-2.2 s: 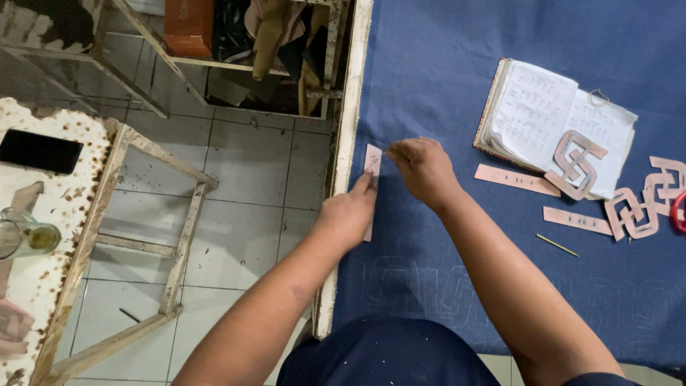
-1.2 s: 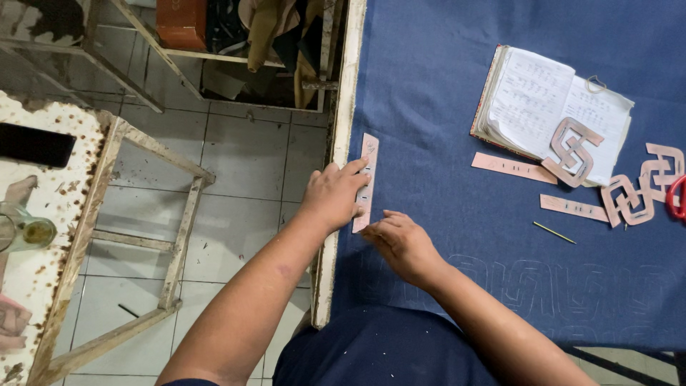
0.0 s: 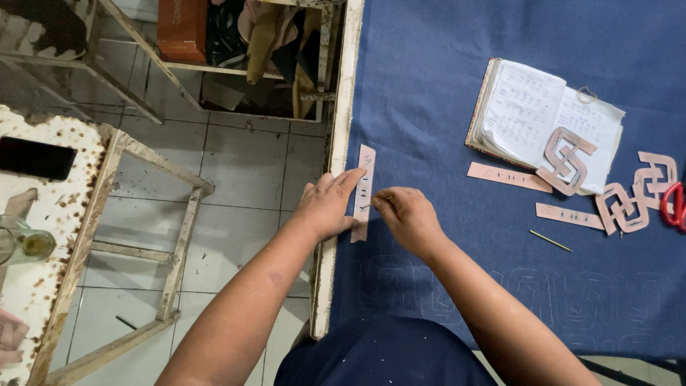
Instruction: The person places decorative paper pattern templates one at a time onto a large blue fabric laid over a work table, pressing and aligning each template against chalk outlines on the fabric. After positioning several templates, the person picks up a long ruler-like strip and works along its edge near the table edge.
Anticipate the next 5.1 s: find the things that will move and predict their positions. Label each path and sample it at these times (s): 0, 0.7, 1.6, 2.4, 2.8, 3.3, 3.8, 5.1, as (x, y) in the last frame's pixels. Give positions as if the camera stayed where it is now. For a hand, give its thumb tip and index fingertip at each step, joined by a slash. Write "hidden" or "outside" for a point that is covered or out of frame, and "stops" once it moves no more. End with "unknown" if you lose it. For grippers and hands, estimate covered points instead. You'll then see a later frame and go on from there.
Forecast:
pink slotted paper strip template: (363, 194) (362, 194) (360, 194) (368, 197) (382, 203) (379, 197) stops
left hand: (358, 226)/(362, 169) (358, 226)/(361, 169) (354, 225)/(361, 171) (367, 222)/(361, 183) (369, 226)/(373, 190) (371, 222)/(374, 184) (369, 223)/(373, 186) (372, 222)/(377, 197)
right hand: (367, 198)/(369, 192) (370, 193)/(369, 186) (378, 169)/(380, 165) (375, 238)/(379, 202) (383, 235)/(386, 203) (382, 231)/(384, 193) stops

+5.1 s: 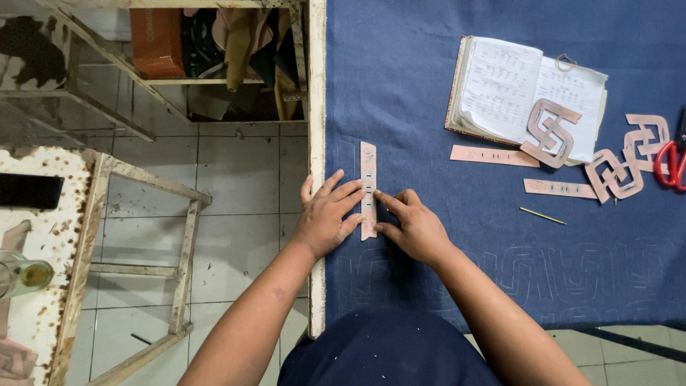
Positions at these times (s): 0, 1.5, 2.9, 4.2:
right hand: (373, 226)/(372, 186) (351, 124)/(350, 121) (385, 239)/(383, 234) (374, 201)/(372, 195)

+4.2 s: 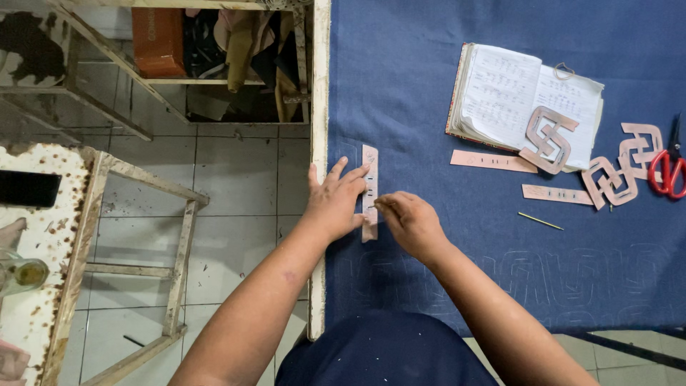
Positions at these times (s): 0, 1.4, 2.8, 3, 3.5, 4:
pink slotted paper strip template: (370, 193) (370, 193) (385, 189) stops
left hand: (366, 222)/(366, 192) (364, 222)/(365, 193) (383, 218)/(385, 179) (382, 217)/(385, 178) (381, 219)/(386, 182) (388, 214)/(384, 190)
right hand: (374, 204)/(373, 197) (369, 167)/(370, 160) (383, 233)/(387, 184) (383, 235)/(387, 182) (383, 234)/(388, 182) (397, 170)/(397, 164)

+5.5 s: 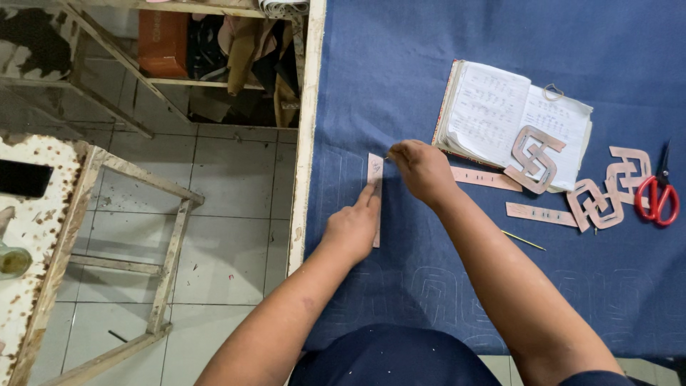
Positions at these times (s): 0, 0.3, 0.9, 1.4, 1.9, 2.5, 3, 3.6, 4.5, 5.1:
pink slotted paper strip template: (375, 199) (375, 199) (374, 199) (374, 200) (373, 200) (372, 201) (372, 201) (371, 200) (371, 200) (392, 207)
left hand: (369, 226)/(373, 201) (368, 228)/(373, 196) (371, 232)/(375, 194) (370, 211)/(374, 200) (368, 237)/(372, 187) (369, 241)/(371, 174) (367, 236)/(370, 175) (367, 237)/(369, 174) (369, 238)/(373, 176) (387, 242)/(391, 184)
right hand: (375, 142)/(377, 138) (382, 200)/(378, 198) (386, 249)/(383, 242) (370, 241)/(368, 235) (370, 197)/(368, 193) (375, 178)/(376, 172) (376, 190)/(377, 184) (378, 199)/(380, 192) (397, 201)/(393, 194) (391, 241)/(391, 205)

